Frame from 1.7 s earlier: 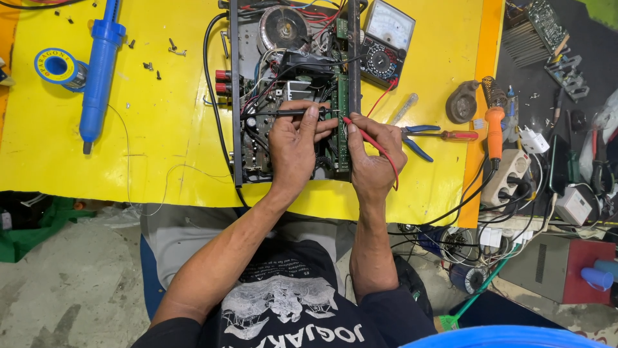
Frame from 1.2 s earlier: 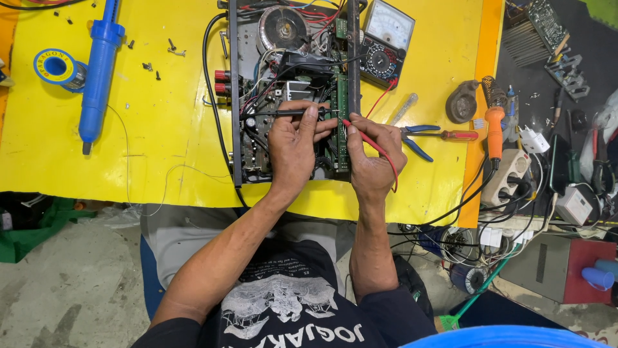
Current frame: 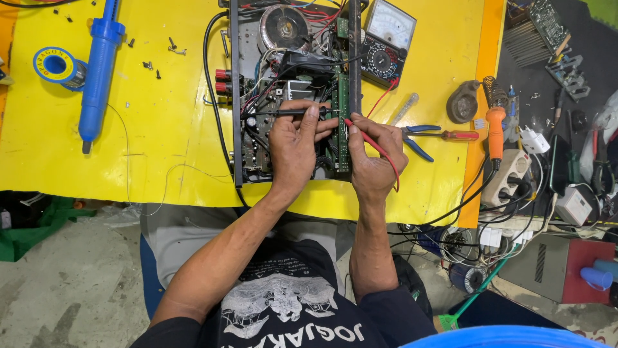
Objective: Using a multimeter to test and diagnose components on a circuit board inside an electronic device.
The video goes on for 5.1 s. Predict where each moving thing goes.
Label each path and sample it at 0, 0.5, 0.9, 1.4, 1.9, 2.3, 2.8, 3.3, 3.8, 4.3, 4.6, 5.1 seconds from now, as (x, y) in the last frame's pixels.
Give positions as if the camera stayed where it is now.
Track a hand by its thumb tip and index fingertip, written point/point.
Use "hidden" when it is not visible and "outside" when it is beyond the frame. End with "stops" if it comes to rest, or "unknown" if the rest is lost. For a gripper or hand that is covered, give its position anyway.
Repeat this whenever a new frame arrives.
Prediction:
left hand: (313, 108)/(318, 105) (316, 109)/(321, 105) (322, 111)/(327, 108) (322, 111)/(328, 109) (322, 111)/(328, 109) (321, 112)/(327, 109) (325, 113)/(329, 110) stops

